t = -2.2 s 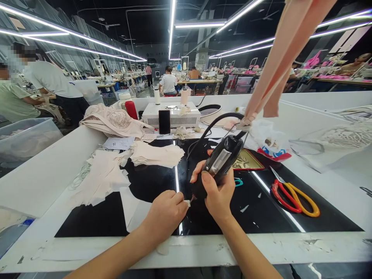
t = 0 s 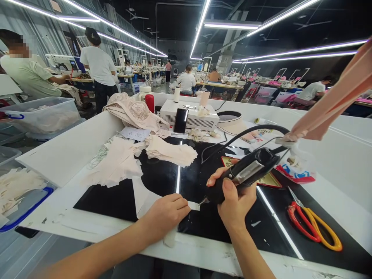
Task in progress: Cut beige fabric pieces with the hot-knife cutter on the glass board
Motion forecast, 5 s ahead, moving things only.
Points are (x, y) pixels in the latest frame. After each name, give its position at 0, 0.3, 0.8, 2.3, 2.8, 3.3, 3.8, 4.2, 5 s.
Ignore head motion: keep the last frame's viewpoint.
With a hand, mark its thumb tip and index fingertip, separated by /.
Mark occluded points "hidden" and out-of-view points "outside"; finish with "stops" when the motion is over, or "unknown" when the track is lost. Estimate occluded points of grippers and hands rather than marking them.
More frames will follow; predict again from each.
black hot-knife cutter: (245, 171) (247, 172) (237, 166) (235, 171) (241, 173) (247, 179) (253, 189) (254, 191) (247, 178)
beige fabric piece: (155, 207) (154, 207) (156, 207) (155, 206) (156, 207) (158, 207) (160, 202) (163, 203) (165, 203)
left hand: (182, 208)/(189, 213) (178, 208)/(187, 210) (181, 208)/(189, 209) (182, 209)/(191, 208) (180, 208)/(189, 210) (164, 215)/(179, 215) (166, 211)/(178, 214) (182, 222)/(183, 211) (194, 252)/(192, 214)
right hand: (222, 176)/(233, 164) (222, 176)/(233, 164) (216, 171)/(225, 159) (214, 174)/(222, 164) (219, 175)/(228, 165) (220, 182)/(232, 170) (222, 190)/(236, 177) (222, 192)/(236, 178) (220, 179)/(232, 167)

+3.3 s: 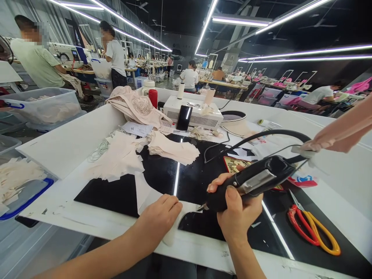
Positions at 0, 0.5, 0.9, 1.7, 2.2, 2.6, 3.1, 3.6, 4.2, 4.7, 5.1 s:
black hot-knife cutter: (253, 181) (260, 191) (261, 193) (255, 179) (240, 174) (232, 169) (236, 171) (225, 167) (221, 165) (234, 168) (253, 186)
beige fabric piece: (158, 203) (161, 199) (163, 199) (165, 199) (165, 199) (165, 198) (164, 199) (164, 199) (164, 198) (167, 201) (168, 204)
left hand: (164, 211)/(179, 212) (166, 207)/(178, 211) (182, 219)/(183, 208) (192, 249)/(192, 211) (192, 250)/(192, 213) (191, 249)/(192, 213) (186, 255)/(189, 218) (187, 253)/(189, 218) (187, 251)/(189, 216) (162, 210)/(173, 209) (165, 208)/(167, 212)
right hand: (225, 182)/(238, 171) (227, 191)/(242, 178) (227, 192)/(242, 179) (226, 179)/(238, 168) (215, 175)/(226, 164) (210, 171)/(221, 161) (211, 173)/(222, 162) (204, 169)/(215, 159) (201, 168)/(212, 157) (211, 170)/(221, 159) (225, 190)/(232, 175)

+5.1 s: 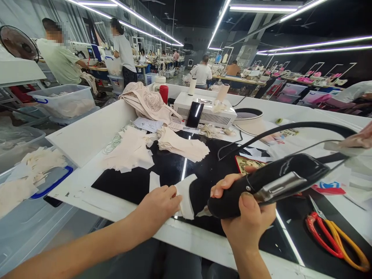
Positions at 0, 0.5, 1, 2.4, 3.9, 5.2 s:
black hot-knife cutter: (270, 184) (279, 192) (276, 192) (275, 195) (258, 176) (256, 180)
beige fabric piece: (176, 198) (177, 198) (174, 198) (175, 199) (174, 199) (172, 208)
left hand: (172, 201)/(174, 205) (179, 205)/(181, 212) (192, 217)/(198, 217) (186, 217)/(195, 215) (184, 230)/(194, 216) (173, 193)/(185, 197)
right hand: (239, 186)/(246, 172) (245, 193)/(254, 178) (242, 196)/(251, 179) (240, 196)/(250, 179) (229, 177)/(240, 165) (225, 181)/(237, 169)

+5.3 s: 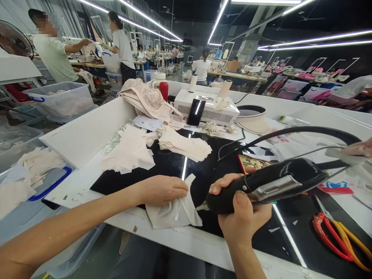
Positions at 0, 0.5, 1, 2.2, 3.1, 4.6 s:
black hot-knife cutter: (267, 184) (279, 183) (301, 186) (275, 167) (248, 151) (239, 149)
left hand: (175, 194)/(187, 197) (179, 202)/(189, 201) (180, 216)/(192, 206) (180, 216)/(191, 206) (181, 218)/(193, 207) (181, 186)/(187, 189)
right hand: (233, 185)/(246, 172) (231, 185)/(244, 171) (226, 183)/(241, 172) (222, 167)/(233, 163) (219, 156)/(226, 156) (215, 152)/(221, 154)

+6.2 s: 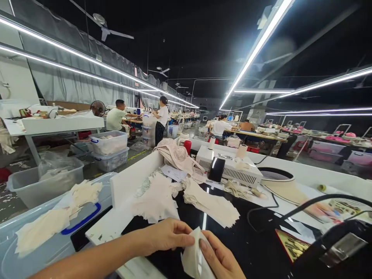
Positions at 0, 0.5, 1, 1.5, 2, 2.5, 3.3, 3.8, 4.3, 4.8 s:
beige fabric piece: (196, 256) (180, 252) (207, 204) (210, 199) (210, 199) (212, 202) stops
beige fabric piece: (157, 199) (157, 199) (157, 199) (157, 199) (157, 199) (159, 200) (185, 208) (182, 256) (188, 264) (188, 265)
left hand: (200, 243)/(197, 245) (183, 235)/(174, 231) (193, 188)/(185, 186) (194, 189)/(191, 190) (181, 188)/(189, 188) (162, 185)/(159, 182) (180, 195)/(178, 199) (186, 232)/(179, 231) (199, 244)/(196, 253) (197, 237)/(192, 250)

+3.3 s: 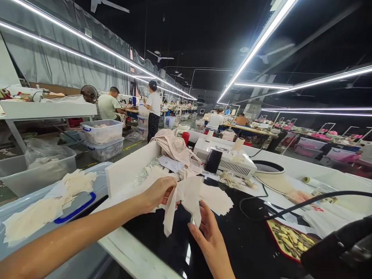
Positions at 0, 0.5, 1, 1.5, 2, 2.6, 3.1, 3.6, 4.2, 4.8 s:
black hot-knife cutter: (343, 254) (343, 254) (343, 254) (343, 254) (343, 254) (343, 254) (343, 254) (287, 209) (260, 195) (262, 195)
beige fabric piece: (185, 198) (183, 245) (189, 253) (189, 253) (193, 268) (212, 272) outside outside stops
left hand: (178, 186)/(176, 189) (184, 221)/(177, 220) (199, 233)/(193, 240) (197, 226)/(190, 238) (202, 239)/(184, 247) (218, 242)/(219, 244) outside outside outside outside
right hand: (191, 222)/(199, 202) (199, 227)/(184, 226) (201, 239)/(197, 248) (199, 250)/(194, 251) outside outside outside/(290, 270) (292, 229)/(302, 208) (283, 220)/(280, 212) (286, 223)/(279, 212)

